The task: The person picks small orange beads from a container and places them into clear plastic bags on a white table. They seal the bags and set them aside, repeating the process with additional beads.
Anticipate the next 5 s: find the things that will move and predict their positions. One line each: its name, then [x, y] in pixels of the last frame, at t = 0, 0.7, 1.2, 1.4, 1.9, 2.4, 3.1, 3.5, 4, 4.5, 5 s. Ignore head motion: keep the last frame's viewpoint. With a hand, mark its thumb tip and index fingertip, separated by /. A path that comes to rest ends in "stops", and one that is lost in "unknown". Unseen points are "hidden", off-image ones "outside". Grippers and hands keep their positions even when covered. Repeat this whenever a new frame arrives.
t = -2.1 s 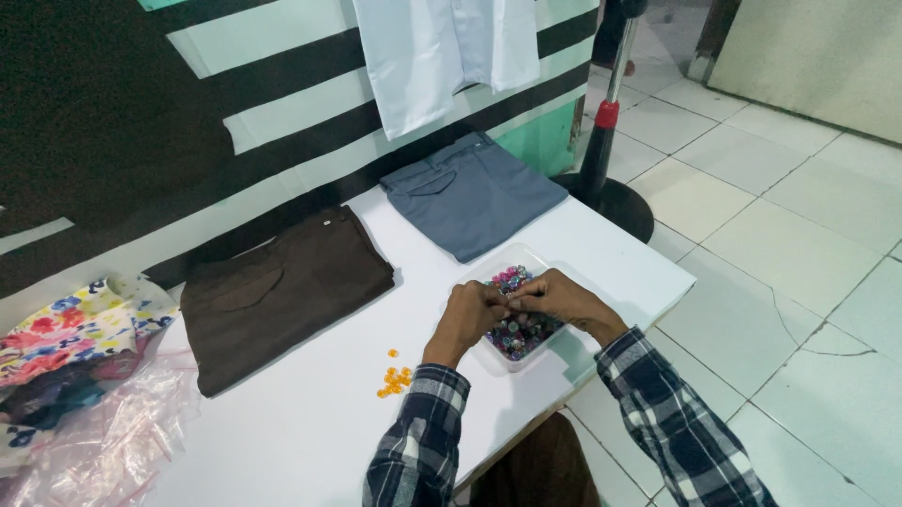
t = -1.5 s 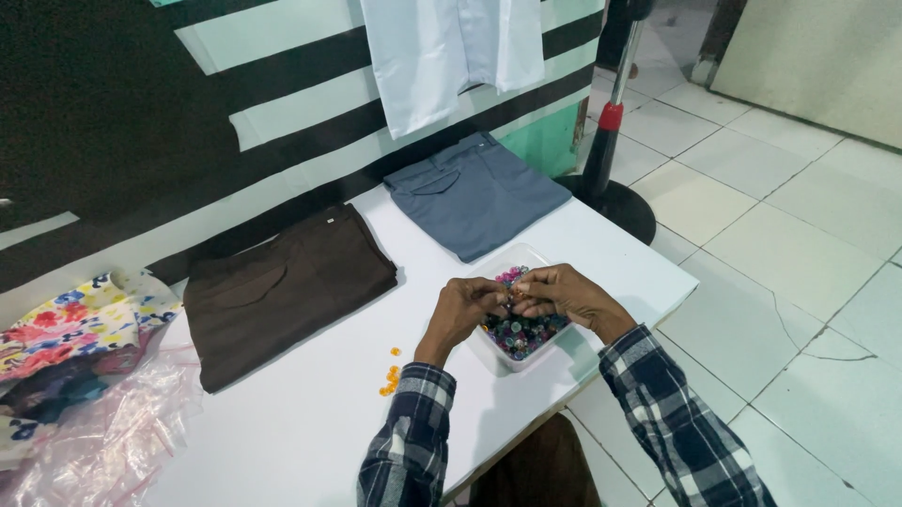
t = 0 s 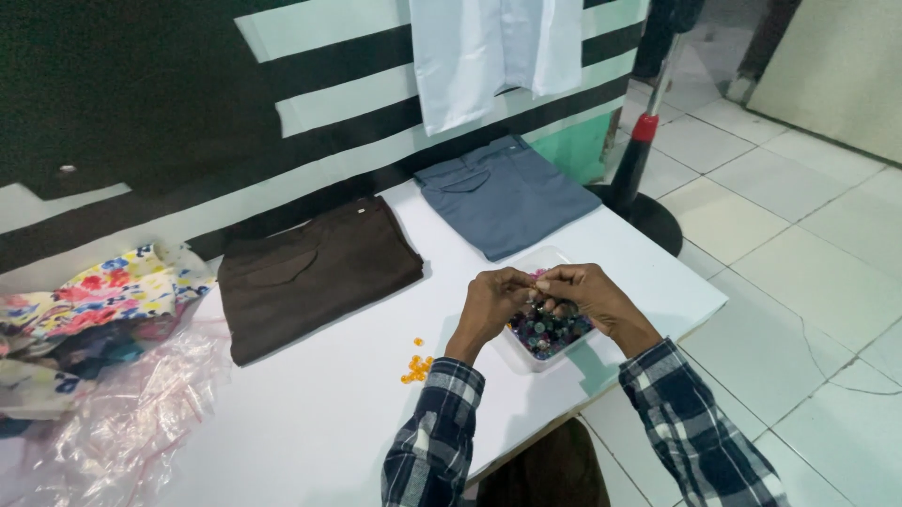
left hand: [533, 295]/[539, 282] [402, 376]/[400, 365] [401, 396]/[404, 385] [402, 396]/[402, 384] [412, 401]/[393, 374] [413, 392]/[400, 372] [405, 390]/[390, 368] [246, 434]/[235, 417] [131, 498]/[124, 484] [120, 491]/[107, 488] [107, 474]/[81, 472]
right hand: [538, 287]/[535, 281] [405, 365]/[403, 350] [406, 393]/[403, 383] [409, 390]/[400, 382] [405, 353]/[411, 335] [407, 362]/[408, 354] [404, 362]/[405, 350] [276, 406]/[278, 390] [135, 492]/[119, 489] [128, 474]/[128, 476] [114, 446]/[125, 435]

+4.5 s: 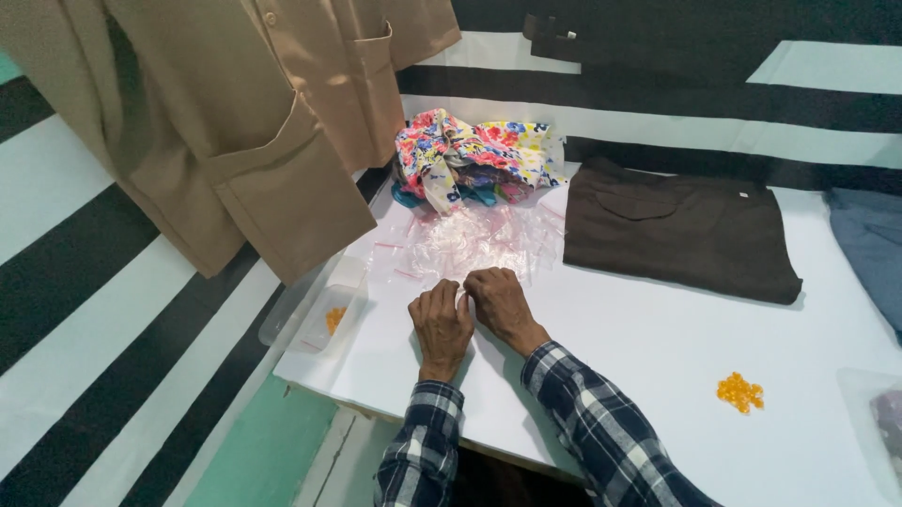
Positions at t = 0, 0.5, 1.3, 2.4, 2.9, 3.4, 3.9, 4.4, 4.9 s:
small clear zip bag: hidden [476, 281] [531, 277] [684, 329] [717, 340] [716, 343] [711, 344] [715, 343] [708, 347]
left hand: [464, 296]/[459, 288] [466, 279]/[456, 266] [511, 271]/[511, 267] [685, 333]/[681, 328] [722, 355]/[721, 351] [708, 343]/[706, 344] [703, 372]/[710, 339] [686, 340]/[695, 339] [680, 336]/[689, 338]
right hand: [470, 288]/[466, 289] [484, 265]/[489, 262] [551, 275]/[546, 272] [684, 350]/[672, 338] [732, 351]/[725, 350] [729, 351]/[712, 353] [727, 353]/[715, 349] [748, 359]/[738, 323] [730, 367]/[710, 355]

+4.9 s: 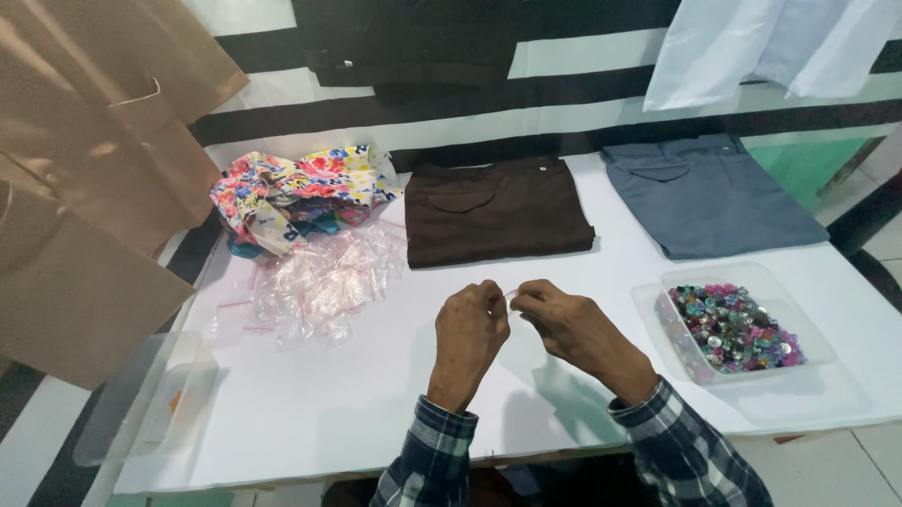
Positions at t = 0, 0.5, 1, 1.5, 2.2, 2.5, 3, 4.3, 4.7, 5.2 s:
small clear zip bag: [513, 304] [507, 309] [511, 317] [513, 326] [523, 319] [518, 311] [515, 312] [515, 311] [528, 319] [517, 316]
left hand: [492, 302]/[500, 301] [489, 307]/[494, 307] [486, 305]/[494, 306] [500, 318]/[500, 307] [506, 310]/[509, 306] [501, 308]/[506, 305] [498, 306]/[502, 302] [499, 306]/[504, 302] [511, 314]/[514, 310] [515, 308]/[515, 300]
right hand: [531, 315]/[514, 310] [517, 322]/[503, 307] [522, 329]/[518, 324] [531, 324]/[521, 326] [538, 338]/[518, 314] [582, 321]/[574, 304] [581, 337]/[574, 323] [555, 317]/[552, 302] [528, 307]/[521, 296] [523, 306]/[518, 298]

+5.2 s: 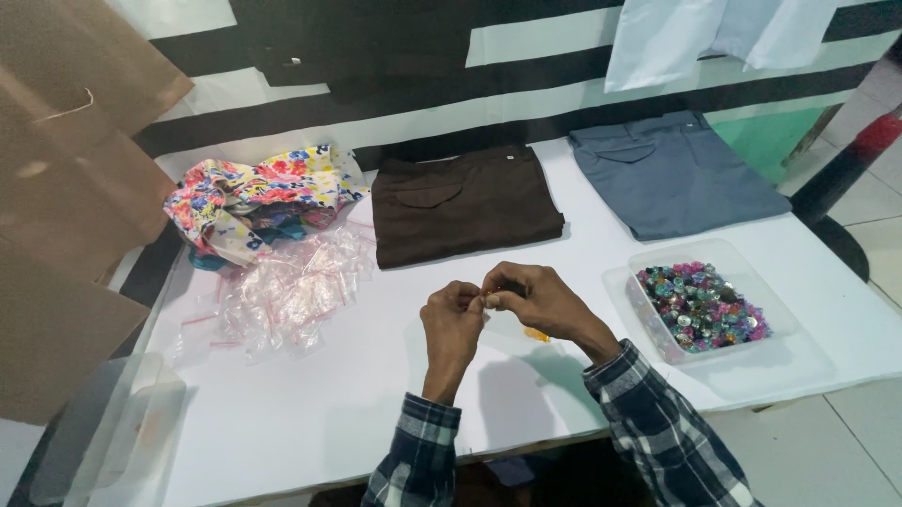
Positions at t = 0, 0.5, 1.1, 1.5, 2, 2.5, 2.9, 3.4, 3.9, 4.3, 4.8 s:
left hand: [483, 302]/[483, 293] [474, 304]/[469, 291] [472, 301]/[468, 282] [474, 300]/[478, 289] [467, 299]/[479, 292] [472, 298]/[485, 292] [471, 297]/[480, 289] [467, 302]/[475, 297] stops
right hand: [489, 300]/[483, 292] [488, 294]/[485, 283] [501, 306]/[488, 301] [496, 306]/[486, 307] [492, 296]/[486, 285] [496, 297]/[487, 291] [511, 305]/[493, 301] [510, 311]/[497, 311] [487, 297]/[494, 293] stops

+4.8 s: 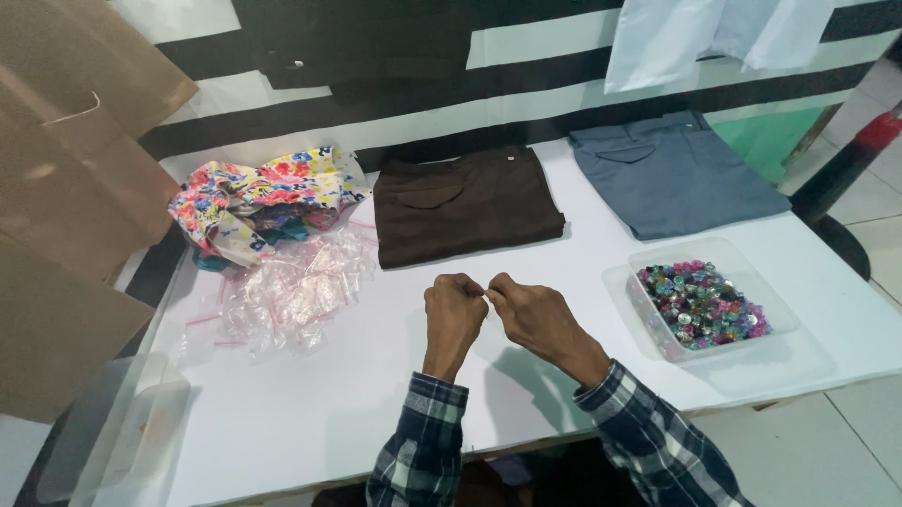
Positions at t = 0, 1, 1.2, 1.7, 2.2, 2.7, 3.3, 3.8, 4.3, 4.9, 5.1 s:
small clear zip bag: [492, 310] [486, 320] [485, 319] [490, 318] [495, 320] [492, 316] [494, 321] [498, 328] [502, 323] [491, 320] [492, 322]
right hand: [493, 294]/[494, 296] [538, 311]/[533, 304] [540, 305]/[533, 296] [524, 305]/[519, 294] [495, 311]/[486, 305] [517, 298]/[504, 290] [554, 328]/[547, 320] [494, 319]/[488, 308] [498, 312]/[494, 301] [548, 342]/[545, 330] [542, 326]/[537, 316]

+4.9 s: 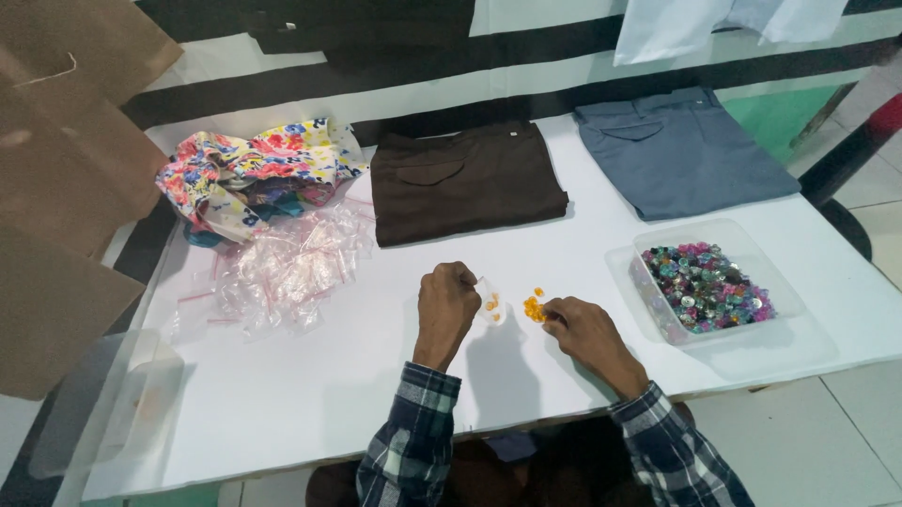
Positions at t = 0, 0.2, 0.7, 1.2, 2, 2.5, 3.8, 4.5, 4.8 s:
right hand: [547, 323]/[545, 311] [542, 308]/[538, 297] [494, 303]/[490, 299] [544, 283]/[538, 275] [520, 286]/[516, 274] [492, 298]/[482, 294] [549, 307]/[542, 295] [485, 303]/[476, 296] [560, 294]/[559, 287]

